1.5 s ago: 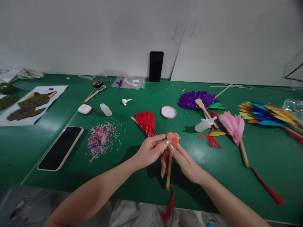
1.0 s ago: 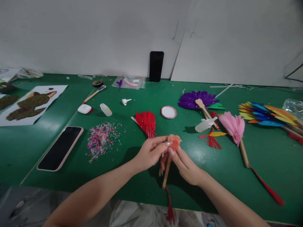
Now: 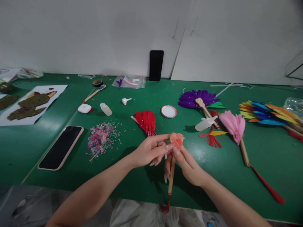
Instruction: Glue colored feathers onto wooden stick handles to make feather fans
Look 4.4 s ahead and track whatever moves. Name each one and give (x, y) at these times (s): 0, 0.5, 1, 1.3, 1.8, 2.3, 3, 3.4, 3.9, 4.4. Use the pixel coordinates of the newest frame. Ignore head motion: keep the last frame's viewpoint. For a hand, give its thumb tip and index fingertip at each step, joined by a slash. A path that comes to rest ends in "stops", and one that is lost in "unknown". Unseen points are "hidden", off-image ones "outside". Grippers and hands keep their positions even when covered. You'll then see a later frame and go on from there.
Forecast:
wooden fan handle with orange-stained head and red tassel: (173, 163) (171, 162) (170, 162) (171, 163) (172, 164) (170, 166) (169, 167) (168, 169) stops
left hand: (173, 145)/(179, 138) (170, 142)/(178, 139) (169, 140)/(174, 148) (170, 140)/(171, 149) (170, 140)/(172, 147) (165, 138)/(173, 138) (168, 139)/(167, 143) (162, 135)/(165, 142) (171, 139)/(162, 148) (165, 136)/(161, 147)
right hand: (172, 149)/(165, 160) (170, 148)/(163, 156) (170, 149)/(165, 158) (169, 148)/(166, 159) (170, 149)/(168, 160) (168, 149)/(163, 160) (164, 152)/(161, 157) (163, 152)/(158, 158) (164, 150)/(161, 159) (163, 150)/(162, 161)

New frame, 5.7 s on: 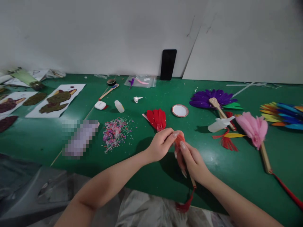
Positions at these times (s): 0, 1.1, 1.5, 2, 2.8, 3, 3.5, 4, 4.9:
left hand: (178, 133)/(175, 143) (178, 137)/(178, 136) (180, 138)/(181, 130) (178, 137)/(180, 130) (179, 139)/(181, 130) (178, 138)/(180, 130) (176, 136)/(180, 131) (180, 139)/(183, 130) (177, 137)/(179, 131)
right hand: (180, 143)/(177, 155) (180, 142)/(176, 153) (185, 140)/(179, 153) stops

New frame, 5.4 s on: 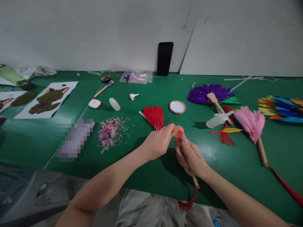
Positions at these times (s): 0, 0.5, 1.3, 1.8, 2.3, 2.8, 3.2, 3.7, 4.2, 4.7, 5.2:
left hand: (173, 134)/(176, 129) (173, 134)/(177, 128) (175, 134)/(177, 128) (173, 133)/(175, 129) (172, 133)/(176, 130) (179, 135)/(176, 135) (175, 131)/(175, 137) (171, 129)/(173, 137) (176, 132)/(171, 139) (171, 130)/(170, 136) (175, 131)/(170, 136)

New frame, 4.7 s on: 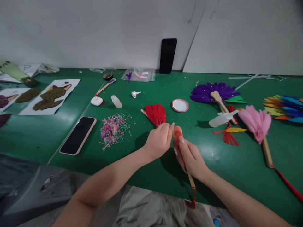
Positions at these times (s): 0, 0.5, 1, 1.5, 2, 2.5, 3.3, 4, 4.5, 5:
wooden fan handle with orange-stained head and red tassel: (185, 158) (186, 156) (184, 158) (187, 155) (191, 147) (188, 146) (190, 141) (186, 145) (187, 149) (187, 150)
left hand: (173, 128)/(171, 134) (177, 129)/(172, 135) (173, 127)/(173, 134) (174, 127)/(170, 133) (165, 118)/(159, 128) (133, 122)/(123, 124) (197, 156)/(188, 157) (194, 154)/(182, 162) (195, 159)/(182, 165) (195, 161)/(181, 166)
right hand: (179, 138)/(177, 154) (179, 136)/(177, 151) (179, 138)/(177, 154) (179, 138)/(178, 151) (186, 130)/(181, 141) (180, 134)/(175, 131) (194, 129)/(178, 131) (199, 124)/(184, 135) (193, 129)/(191, 128) (196, 133)/(194, 131)

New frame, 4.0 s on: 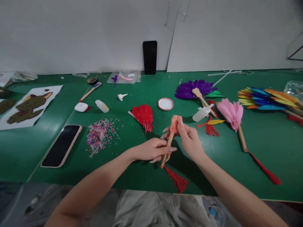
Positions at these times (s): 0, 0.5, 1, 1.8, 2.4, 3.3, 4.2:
wooden fan handle with orange-stained head and red tassel: (169, 142) (170, 145) (171, 147) (170, 147) (171, 145) (172, 148) (168, 156)
left hand: (177, 149)/(168, 158) (178, 154)/(168, 162) (178, 156)/(167, 163) (179, 154)/(168, 162) (181, 153)/(170, 160) (183, 158)/(169, 163) (71, 144)/(73, 156)
right hand: (179, 121)/(168, 132) (173, 126)/(172, 125) (176, 129)/(174, 128) (178, 122)/(173, 125) (180, 120)/(176, 126) (178, 119)/(175, 127) (167, 125)/(164, 131)

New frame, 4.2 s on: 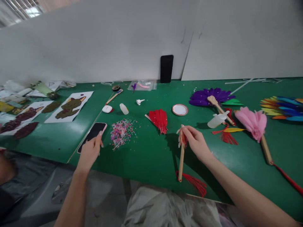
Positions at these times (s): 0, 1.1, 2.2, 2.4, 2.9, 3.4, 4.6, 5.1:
wooden fan handle with orange-stained head and red tassel: (182, 154) (178, 159) (177, 159) (177, 160) (175, 161) (176, 154) (175, 149) (175, 149)
bunch of red feathers: (159, 120) (159, 120) (159, 120) (159, 120) (159, 120) (159, 120) (171, 113) (164, 108)
left hand: (101, 135)/(101, 146) (186, 142)/(181, 151) (184, 142)/(179, 151) (184, 140)/(179, 150) (184, 140)/(178, 150) (182, 138)/(176, 146) (176, 130)/(169, 136) (167, 118)/(159, 126)
right hand: (182, 126)/(179, 132) (180, 130)/(181, 135) (180, 130)/(181, 135) (180, 129)/(181, 136) (180, 132)/(182, 140) (180, 132)/(182, 138) (177, 112)/(182, 118) (169, 103)/(177, 111)

